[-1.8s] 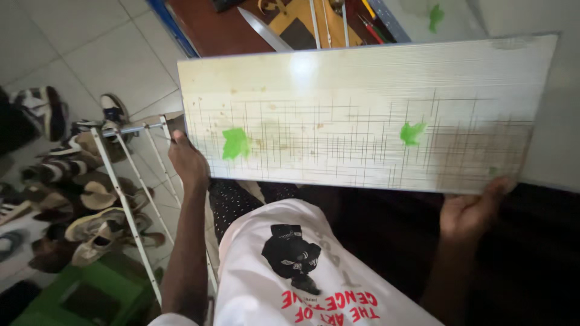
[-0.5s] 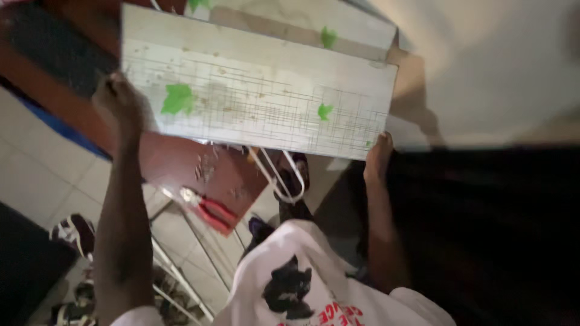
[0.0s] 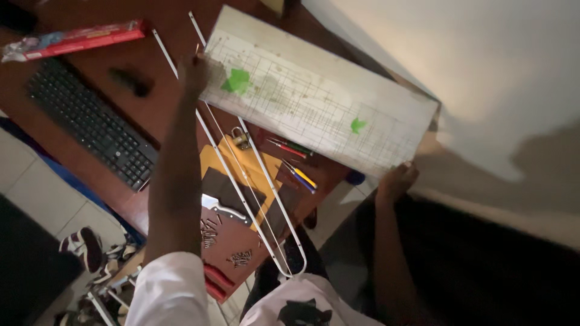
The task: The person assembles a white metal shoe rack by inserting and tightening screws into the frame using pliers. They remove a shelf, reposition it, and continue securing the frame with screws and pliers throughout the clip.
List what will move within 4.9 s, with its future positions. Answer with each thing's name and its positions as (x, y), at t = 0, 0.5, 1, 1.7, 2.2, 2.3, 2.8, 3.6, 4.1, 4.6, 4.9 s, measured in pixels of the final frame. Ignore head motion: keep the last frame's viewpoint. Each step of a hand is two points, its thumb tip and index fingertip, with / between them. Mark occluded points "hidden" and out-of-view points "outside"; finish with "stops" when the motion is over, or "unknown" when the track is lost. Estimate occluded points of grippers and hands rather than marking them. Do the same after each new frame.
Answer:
white shelf panel with green leaf prints: (313, 95) (314, 97) (276, 122) outside stops
red-handled pliers: (216, 281) (216, 281) (216, 281) (216, 281) (216, 281) (216, 281) (216, 281) outside outside outside outside
thin metal screw: (198, 50) (204, 46) hidden hidden outside outside hidden hidden hidden hidden hidden
left hand: (202, 51)/(202, 62) (209, 53)/(210, 60) (197, 244)/(214, 241) outside outside outside (250, 323)/outside outside outside outside outside
right hand: (407, 162)/(407, 162) (401, 165)/(415, 161) (351, 180)/(373, 163) outside outside outside (284, 320)/(284, 311) outside outside outside outside

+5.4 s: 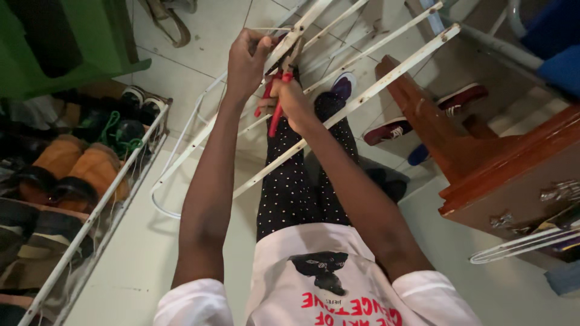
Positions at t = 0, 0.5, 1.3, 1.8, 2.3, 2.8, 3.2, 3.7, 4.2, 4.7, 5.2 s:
red-handled pliers: (281, 86) (276, 75) (286, 76) (287, 65) (289, 69) (283, 72) (287, 73) (288, 74) (286, 72) (288, 70) (291, 68)
thin metal screw: hidden hidden hidden (270, 39) (271, 38) (272, 38) (272, 38) (271, 38) (264, 16) (269, 19) (276, 22)
left hand: (268, 37)/(267, 40) (272, 39)/(269, 43) (273, 44)/(269, 46) (271, 43)/(267, 48) (272, 43)/(268, 47) (272, 44)/(269, 47) (273, 43)/(269, 48) (272, 43)/(266, 47) (257, 22)/(255, 17) (270, 12)/(266, 15) (273, 15)/(265, 19)
right hand: (272, 86)/(266, 82) (269, 77)/(266, 82) (306, 83)/(309, 80) (328, 75)/(334, 62) (332, 76)/(335, 60) (329, 72)/(328, 61) (327, 75)/(329, 60) (323, 75)/(323, 67) (322, 74)/(322, 67) (323, 75)/(320, 71) (322, 77)/(319, 74)

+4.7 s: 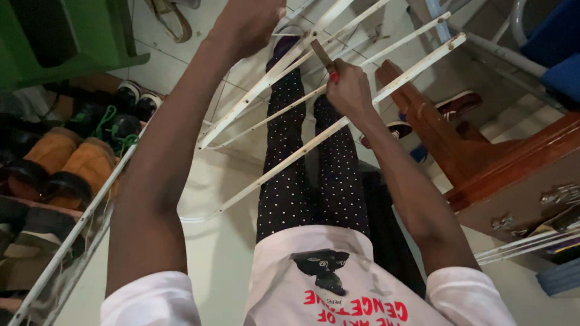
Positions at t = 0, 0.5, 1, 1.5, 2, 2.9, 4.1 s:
thin metal screw: (281, 20) (288, 23) (294, 26) (294, 27) (294, 29) (287, 23) (287, 25)
left hand: (283, 13)/(277, 16) (285, 16)/(277, 20) (287, 17)/(283, 19) (280, 25)/(281, 20) (290, 27)/(282, 16) (282, 14)/(271, 13) (283, 11)/(268, 15)

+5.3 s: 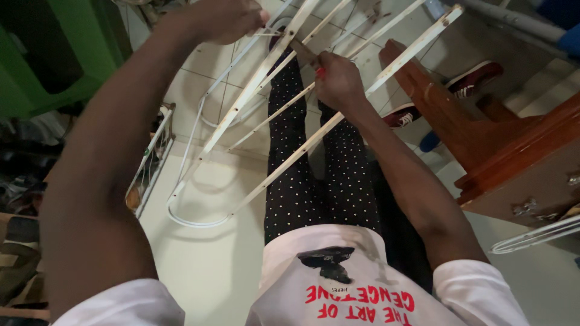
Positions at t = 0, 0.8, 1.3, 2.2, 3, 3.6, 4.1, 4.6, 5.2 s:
left hand: (266, 19)/(250, 30) (270, 13)/(254, 14) (265, 13)/(253, 6) (268, 10)/(256, 13) (266, 11)/(252, 17) (264, 10)/(253, 10) (261, 20)/(253, 21) (263, 4)/(249, 13) (262, 7)/(249, 8)

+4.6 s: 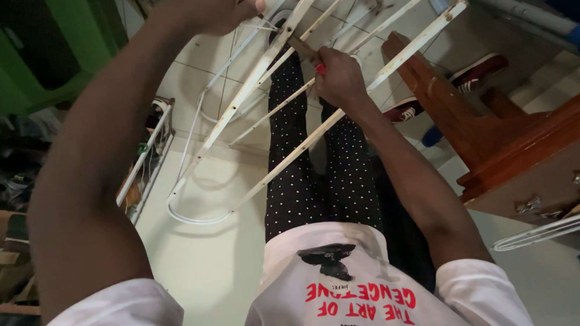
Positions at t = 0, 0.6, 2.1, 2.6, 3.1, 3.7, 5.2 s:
red-handled pliers: (317, 62) (317, 65) (319, 72) (318, 71) (316, 82) (316, 86) (284, 105)
thin metal screw: (269, 23) (270, 23) (273, 34) (271, 36) (270, 50) (267, 54) hidden
left hand: (261, 4)/(248, 13) (259, 6)/(247, 9) (263, 19)/(247, 22) (258, 33)/(252, 30) (261, 42)/(248, 39) (255, 54)/(245, 41) (248, 38)/(245, 64)
right hand: (318, 67)/(320, 64) (320, 70)/(320, 63) (320, 72)/(318, 70) (321, 73)/(318, 72) (320, 84)/(318, 80) (322, 91)/(318, 82) (278, 110)/(269, 98)

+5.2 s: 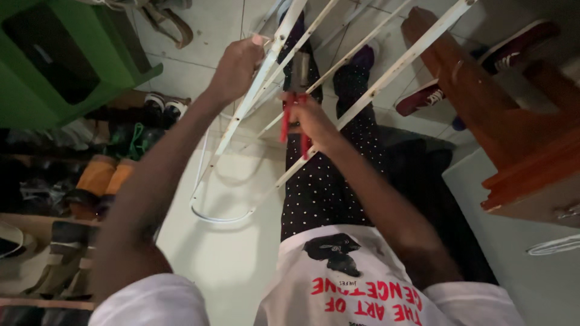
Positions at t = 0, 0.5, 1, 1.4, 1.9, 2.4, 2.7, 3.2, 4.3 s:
red-handled pliers: (296, 104) (279, 91) (279, 86) (280, 85) (277, 87) (277, 92) (278, 93) (277, 90) (276, 86)
left hand: (256, 41)/(254, 66) (262, 38)/(265, 60) (260, 38)/(258, 44) (250, 25)/(247, 19) (251, 30)/(251, 23) (248, 35)/(246, 24) (247, 30)/(246, 23) (251, 27)/(248, 23) (249, 28)/(248, 19)
right hand: (290, 110)/(281, 97) (269, 97)/(266, 89) (270, 89)/(266, 85) (272, 90)/(268, 84) (269, 91)/(266, 84) (268, 98)/(266, 90) (268, 94)/(267, 87) (266, 95)/(265, 88) (266, 87)/(265, 80)

